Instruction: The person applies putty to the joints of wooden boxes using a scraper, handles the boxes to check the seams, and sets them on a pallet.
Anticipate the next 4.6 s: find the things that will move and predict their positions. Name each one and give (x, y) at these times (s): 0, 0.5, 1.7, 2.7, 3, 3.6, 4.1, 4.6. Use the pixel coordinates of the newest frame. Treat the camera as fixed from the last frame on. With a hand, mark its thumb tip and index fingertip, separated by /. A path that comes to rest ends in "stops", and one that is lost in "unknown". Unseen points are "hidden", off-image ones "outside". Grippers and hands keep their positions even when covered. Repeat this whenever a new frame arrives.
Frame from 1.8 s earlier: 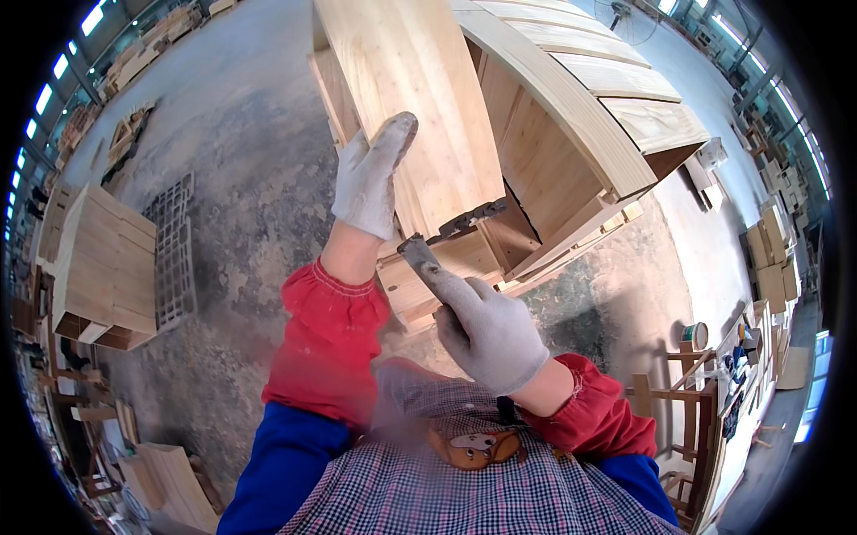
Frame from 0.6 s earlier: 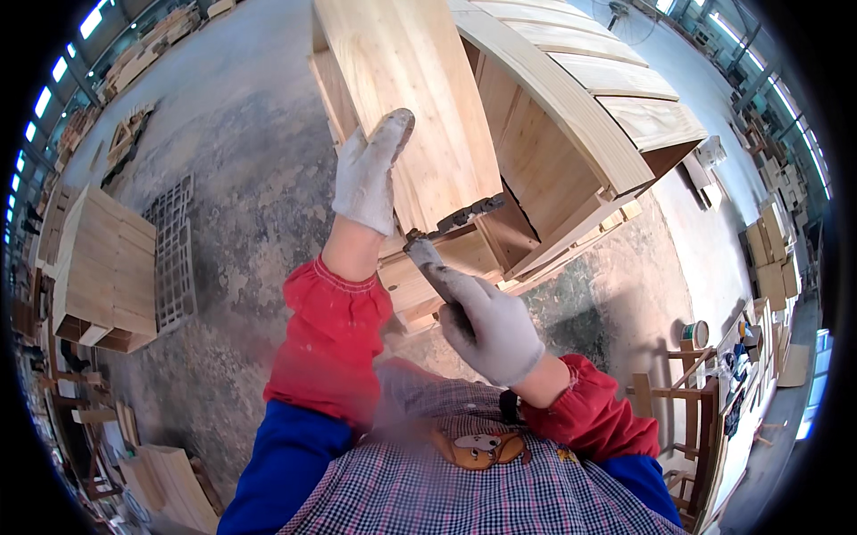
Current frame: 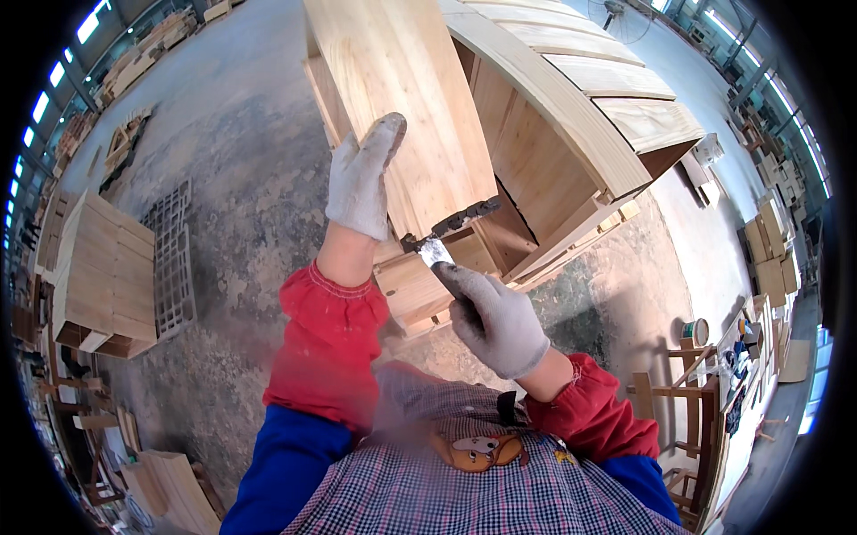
putty scraper with wooden handle: (443, 267) (456, 262) (539, 210) (532, 221) (534, 234) (528, 274) (565, 272) (539, 226)
light wooden drawer box: (400, 115) (398, 114) (396, 110) (394, 107) (394, 110) (376, 115) (422, 139) (438, 151)
left hand: (391, 119)/(402, 116) (387, 122)/(389, 114) (380, 123)/(388, 113) (380, 128)/(383, 116) (381, 133)/(384, 120) (387, 192)/(394, 173) (472, 220)/(468, 204) (479, 250)/(482, 249)
right hand: (465, 308)/(450, 271) (475, 301)/(463, 264) (580, 240)/(548, 208) (572, 247)/(550, 222) (566, 249)/(542, 227) (550, 291)/(513, 269) (576, 301)/(551, 239) (539, 286)/(536, 216)

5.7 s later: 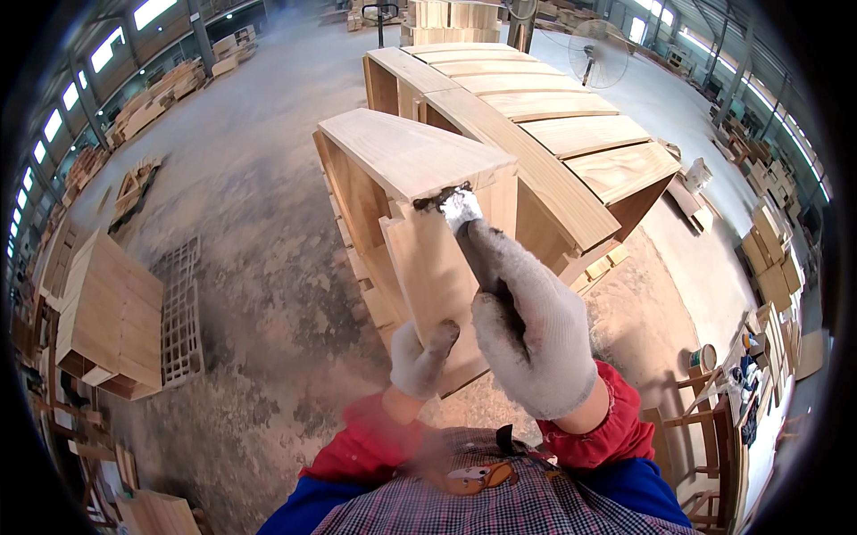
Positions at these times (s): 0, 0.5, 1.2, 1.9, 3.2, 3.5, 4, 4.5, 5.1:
putty scraper with wooden handle: (471, 238) (475, 238) (503, 215) (493, 222) (550, 200) (445, 250) (441, 259) (545, 213) (518, 211)
left hand: (444, 323)/(455, 328) (443, 322)/(452, 322) (431, 327)/(438, 313) (430, 326)/(442, 317) (432, 329)/(441, 321) (433, 330)/(445, 321) (428, 325)/(441, 325) (422, 325)/(430, 319) (412, 326)/(422, 329)
right hand: (496, 299)/(482, 236) (502, 289)/(487, 228) (516, 271)/(511, 214) (533, 266)/(508, 207) (594, 241)/(560, 194) (481, 320)/(456, 247) (476, 329)/(453, 257) (572, 253)/(542, 211) (550, 258)/(523, 209)

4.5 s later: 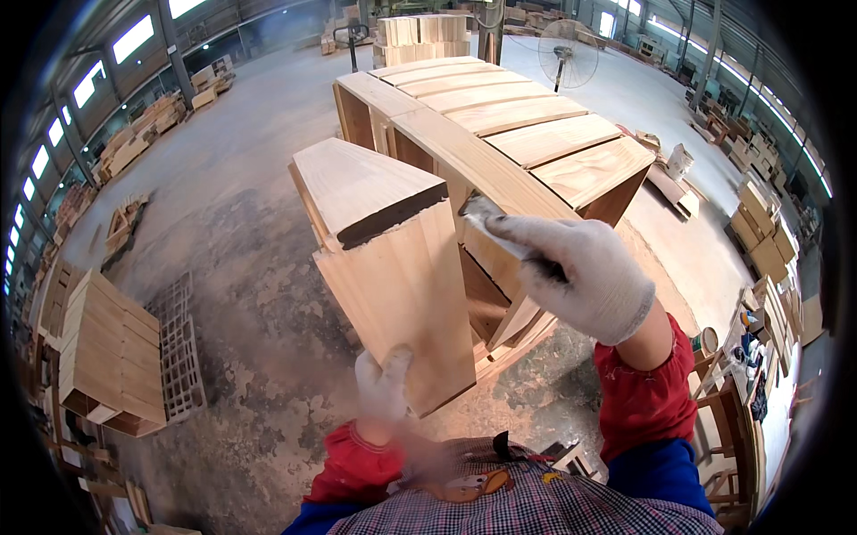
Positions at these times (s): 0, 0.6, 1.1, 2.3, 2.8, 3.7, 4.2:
putty scraper with wooden handle: (502, 230) (474, 231) (383, 267) (476, 242) (413, 264) (615, 303) (611, 393)
light wooden drawer box: (386, 261) (382, 262) (377, 253) (383, 258) (384, 259) (424, 287) (413, 284)
left hand: (402, 348)/(410, 341) (393, 349)/(404, 351) (402, 350)/(415, 352) (406, 353)/(418, 356) (412, 360)/(424, 359) (495, 415)/(488, 376) (399, 283)/(432, 264)
right hand: (534, 266)/(498, 228) (512, 273)/(479, 229) (462, 306)/(388, 265) (540, 276)/(489, 243) (489, 296)/(424, 266) (622, 343)/(606, 266) (621, 395)/(616, 359)

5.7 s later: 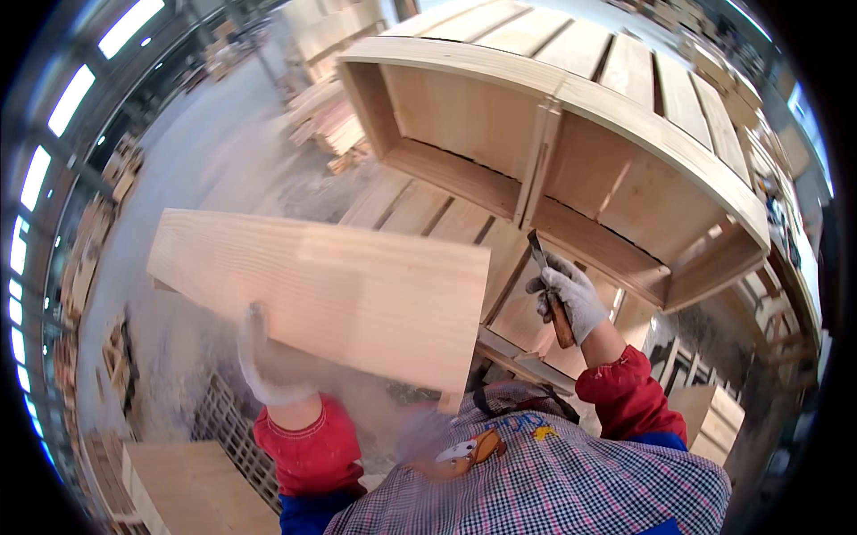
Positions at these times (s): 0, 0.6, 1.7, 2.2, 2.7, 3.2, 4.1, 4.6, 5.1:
putty scraper with wooden handle: (550, 288) (582, 344) (562, 327) (529, 348) (530, 446) (547, 526) (666, 500) (665, 502) (663, 486)
light wooden drawer box: (321, 308) (424, 109) (389, 97) (422, 111) (430, 113) stops
left hand: (259, 320)/(253, 290) (405, 112)/(413, 106) (434, 111)/(433, 102) (426, 132)/(440, 126) (542, 340)/(554, 338) (607, 491)/(610, 490) (707, 453)/(706, 453) (694, 419)/(690, 417) (703, 399)/(702, 387)
right hand: (548, 269)/(538, 256) (592, 328)/(598, 319) (571, 310)/(579, 304) (543, 327)/(552, 322) (550, 441)/(555, 431) (560, 529)/(566, 520) (673, 496)/(671, 494) (670, 498)/(668, 497) (667, 488)/(661, 485)

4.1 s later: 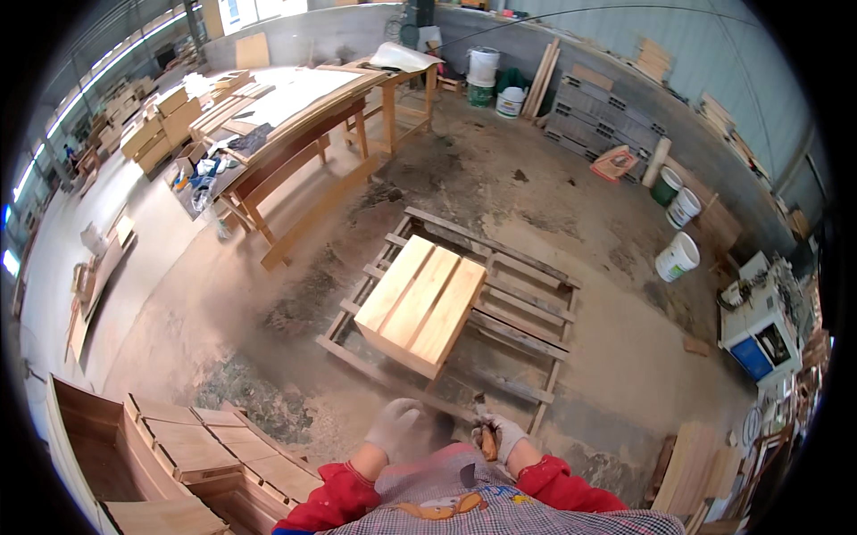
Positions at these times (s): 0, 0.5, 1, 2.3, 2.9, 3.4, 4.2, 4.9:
putty scraper with wooden handle: (485, 428) (494, 407) (462, 438) hidden hidden outside (282, 493) hidden
light wooden drawer box: (392, 288) (392, 288) (401, 287) (351, 467) outside hidden outside hidden
left hand: (412, 412)/(416, 404) (391, 361)/(391, 361) (383, 313)/(370, 311) outside unknown
right hand: (482, 416)/(479, 418) (493, 393)/(490, 399) (468, 426)/(465, 427) (368, 295)/(367, 303) (275, 473)/(279, 476) outside/(235, 525) (272, 499)/(270, 493) unknown

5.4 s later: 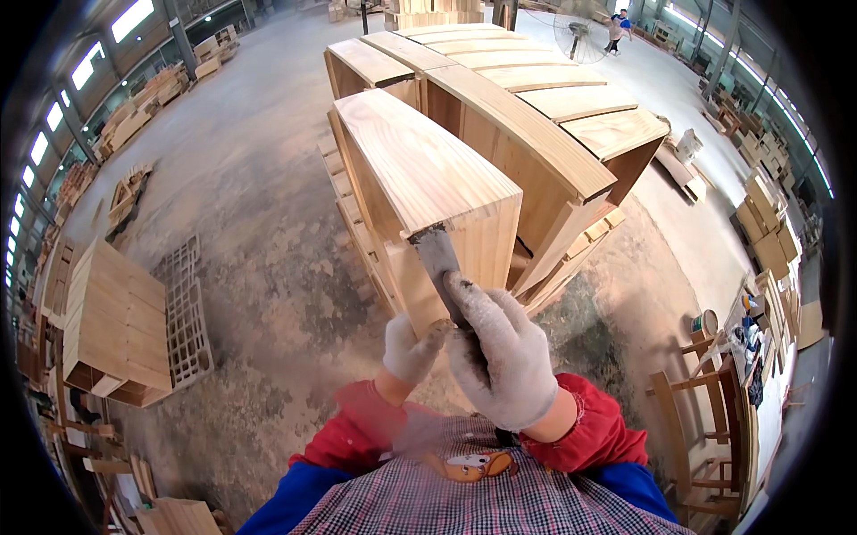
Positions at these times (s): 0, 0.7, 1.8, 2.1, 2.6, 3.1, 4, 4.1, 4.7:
putty scraper with wooden handle: (449, 278) (468, 270) (469, 247) (569, 204) (546, 204) (469, 251) (491, 254) (488, 252) (469, 253)
left hand: (446, 323)/(453, 309) (447, 318)/(448, 317) (444, 319)/(449, 314) (442, 319)/(446, 311) (440, 320)/(443, 313) (437, 321)/(440, 323) stops
right hand: (467, 341)/(460, 283) (484, 327)/(482, 270) (535, 298)/(500, 248) (606, 247)/(581, 209) (561, 249)/(549, 205) (536, 299)/(494, 252) (517, 329)/(506, 266) (513, 327)/(502, 264) (527, 313)/(496, 259)

